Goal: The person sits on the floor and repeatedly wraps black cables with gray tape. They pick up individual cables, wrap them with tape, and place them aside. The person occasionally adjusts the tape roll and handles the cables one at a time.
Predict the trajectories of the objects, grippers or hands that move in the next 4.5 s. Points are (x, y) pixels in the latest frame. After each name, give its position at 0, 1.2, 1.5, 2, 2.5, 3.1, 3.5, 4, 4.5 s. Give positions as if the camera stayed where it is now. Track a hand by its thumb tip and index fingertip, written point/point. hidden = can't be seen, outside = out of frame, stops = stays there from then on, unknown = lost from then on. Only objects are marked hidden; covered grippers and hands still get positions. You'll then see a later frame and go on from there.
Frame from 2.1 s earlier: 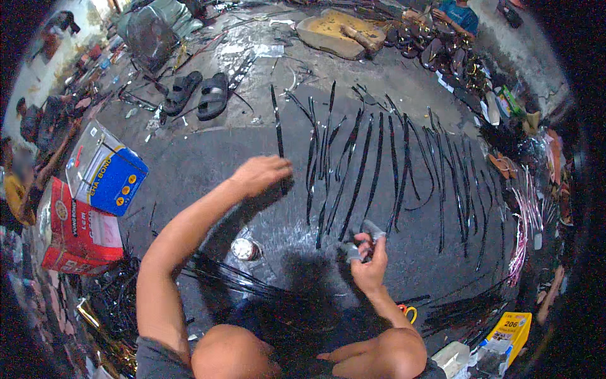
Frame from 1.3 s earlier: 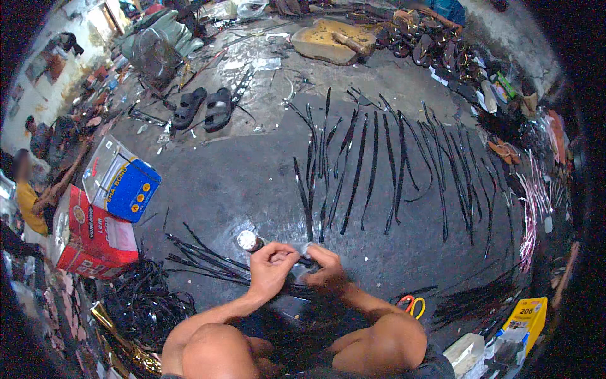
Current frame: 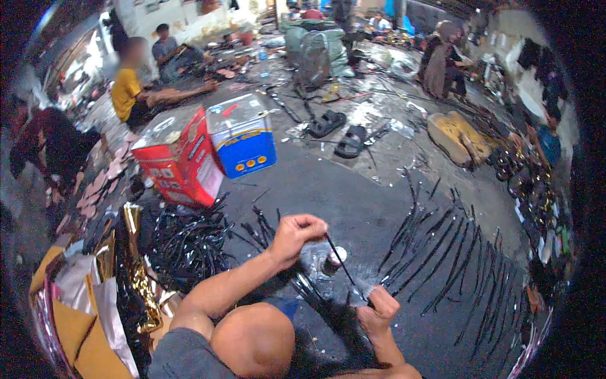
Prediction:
gray tape piece: (363, 294) (364, 342) (436, 274) (453, 248) (445, 254) (422, 229) (551, 207) (481, 269) (518, 304)
black cable strip: (344, 267) (312, 283) hidden hidden hidden hidden hidden hidden hidden
black cable strip: (417, 250) (417, 250) (417, 250) (417, 250) (417, 250) (420, 245) (421, 252) (423, 272) (441, 303)
left hand: (324, 227)/(326, 228) (245, 213)/(231, 206) (271, 220)/(268, 209) (296, 237)/(299, 228) (303, 244)/(307, 235) (307, 246)/(312, 239) (338, 243)/(344, 233) (397, 307)/(408, 278) (396, 319)/(394, 311)
right hand: (360, 299)/(363, 289) (368, 343)/(370, 338) (431, 277)/(444, 271) (439, 251)/(458, 249) (440, 250)/(455, 254) (417, 235)/(429, 230) (546, 213)/(543, 208) (490, 284)/(469, 251) (523, 332)/(524, 293)

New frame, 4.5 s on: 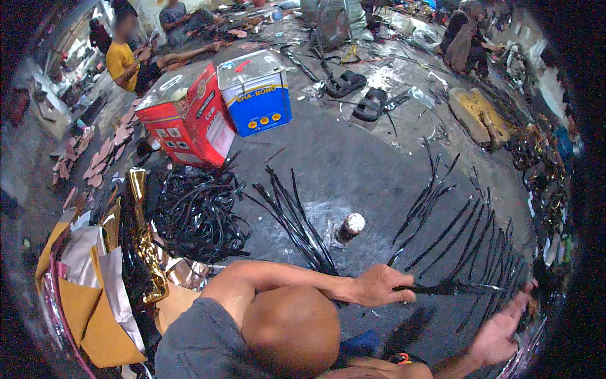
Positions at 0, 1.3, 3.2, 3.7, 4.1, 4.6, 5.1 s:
gray tape piece: (526, 303) (403, 268) (385, 302) (358, 328) (369, 335) (363, 326) (364, 317)
black cable strip: (454, 287) (401, 250) (329, 212) (317, 261) hidden hidden hidden
left hand: (406, 298)/(404, 289) (394, 269)/(396, 263) (268, 117)/(264, 121) (260, 170)/(255, 170) (256, 275)/(261, 262) (343, 294)/(359, 285) (343, 306)/(345, 298)
right hand: (526, 335)/(533, 293) (387, 277)/(411, 255) (382, 300)/(385, 293) (358, 335)/(360, 325) (364, 346)/(369, 336) (372, 367)/(374, 351) (368, 377)/(369, 360)

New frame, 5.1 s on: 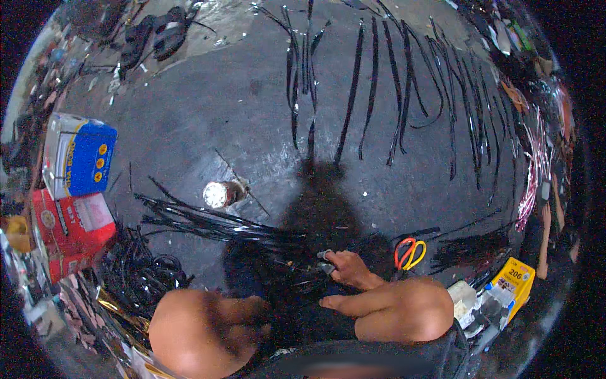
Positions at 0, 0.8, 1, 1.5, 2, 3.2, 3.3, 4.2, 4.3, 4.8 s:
gray tape piece: (325, 262) (331, 255) (331, 253) (330, 247) (324, 246) (338, 240) (338, 234) (331, 182) (364, 179) (388, 205)
black cable strip: hidden hidden hidden hidden hidden hidden hidden (321, 227) (340, 224) (331, 233)
left hand: (257, 329)/(261, 308) (250, 287)/(244, 279) (247, 284)/(241, 275) (240, 278)/(234, 267) (233, 277)/(228, 262) (218, 282)/(212, 262) (219, 284)/(213, 265) (310, 242)/(314, 204) (317, 236)/(321, 218) (272, 237)/(275, 234)
right hand: (372, 322)/(360, 307) (342, 294)/(328, 277) (360, 303)/(345, 284) (353, 295)/(340, 274) (344, 297)/(332, 270) (344, 258)/(342, 237) (348, 257)/(347, 236) (341, 203)/(340, 171) (361, 191)/(366, 158) (386, 215)/(391, 199)

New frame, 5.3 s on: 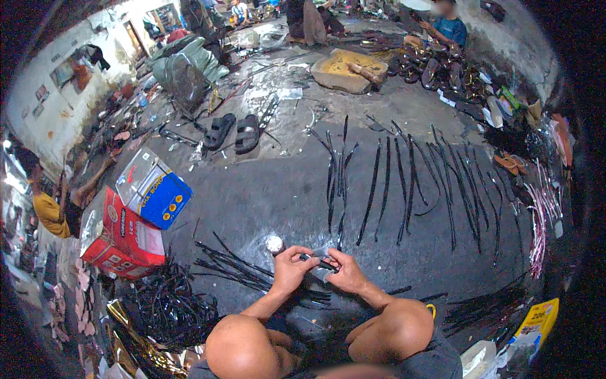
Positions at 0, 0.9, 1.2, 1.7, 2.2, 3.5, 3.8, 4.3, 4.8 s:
gray tape piece: (324, 264) (313, 276) (310, 269) (307, 255) (356, 285) (363, 228) (359, 250) (348, 267) (319, 273)
black cable strip: (322, 264) (319, 276) (316, 272) (275, 243) (271, 281) hidden hidden hidden hidden
black cable strip: (372, 191) (372, 191) (372, 191) (372, 191) (372, 191) (375, 181) (364, 200) (357, 229) (367, 245)
left hand: (317, 259)/(314, 254) (303, 272)/(304, 268) (297, 267)/(299, 263) (225, 219)/(227, 220) (174, 252)/(179, 252) (318, 297)/(317, 288) (328, 288)/(333, 273) (331, 285)/(333, 278) (309, 271)/(306, 267)
right hand: (321, 275)/(321, 258) (312, 281)/(314, 271) (309, 279)/(308, 269) (304, 261)/(303, 251) (363, 289)/(358, 283) (360, 230)/(366, 226) (358, 247)/(354, 249) (346, 271)/(344, 259) (320, 285)/(321, 272)

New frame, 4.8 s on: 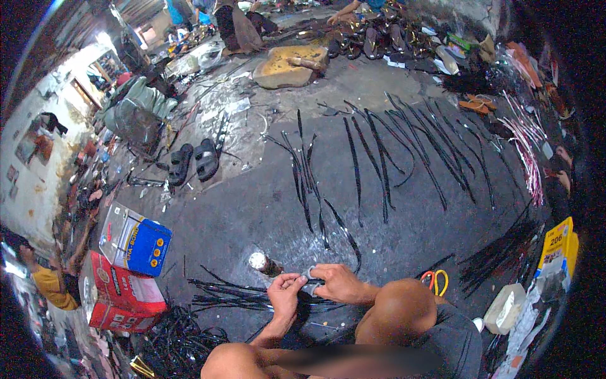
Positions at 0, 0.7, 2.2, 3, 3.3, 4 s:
gray tape piece: (311, 279) (308, 283) (362, 236) (336, 269) (317, 281) (303, 281)
black cable strip: (357, 171) (357, 171) (358, 177) (337, 221) (341, 227) (342, 227)
left hand: (302, 279)/(298, 276) (297, 284)/(295, 278) (238, 290)/(228, 279) (322, 295)/(318, 283) (309, 283)/(306, 276) (292, 282)/(292, 278)
right hand: (315, 290)/(312, 277) (314, 294)/(312, 282) (363, 242)/(363, 231) (329, 279)/(326, 274) (324, 294)/(314, 272) (313, 290)/(309, 280)

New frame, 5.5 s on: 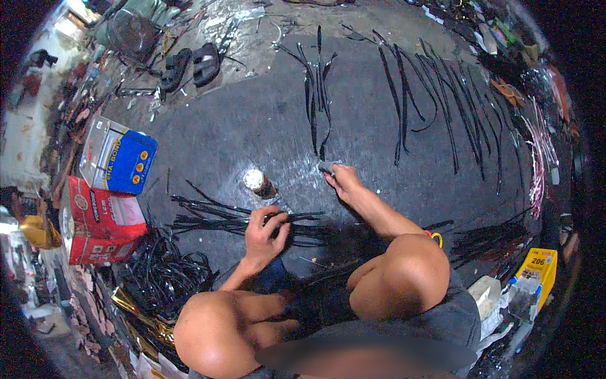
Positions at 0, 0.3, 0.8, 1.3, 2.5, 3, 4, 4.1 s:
gray tape piece: (327, 169) (340, 165) (358, 215) (323, 210) (322, 222) (347, 182) (315, 203) (320, 194)
black cable strip: (329, 121) (330, 119) (332, 147) (329, 163) (232, 210) hidden hidden hidden
black cable strip: (312, 109) (312, 109) (312, 109) (312, 109) (312, 109) (312, 109) (302, 169) (305, 170)
left hand: (285, 225)/(283, 216) (295, 222)/(294, 214) (336, 225)/(341, 204) (312, 211)/(308, 206) (148, 183)/(150, 182) (155, 208)/(133, 209) (304, 216)/(302, 192) (307, 216)/(304, 193)
right hand: (330, 166)/(326, 167) (345, 160)/(341, 159) (358, 218)/(349, 213) (328, 226)/(318, 203) (328, 230)/(333, 223) (347, 191)/(343, 178) (316, 197)/(307, 197) (319, 195)/(309, 196)

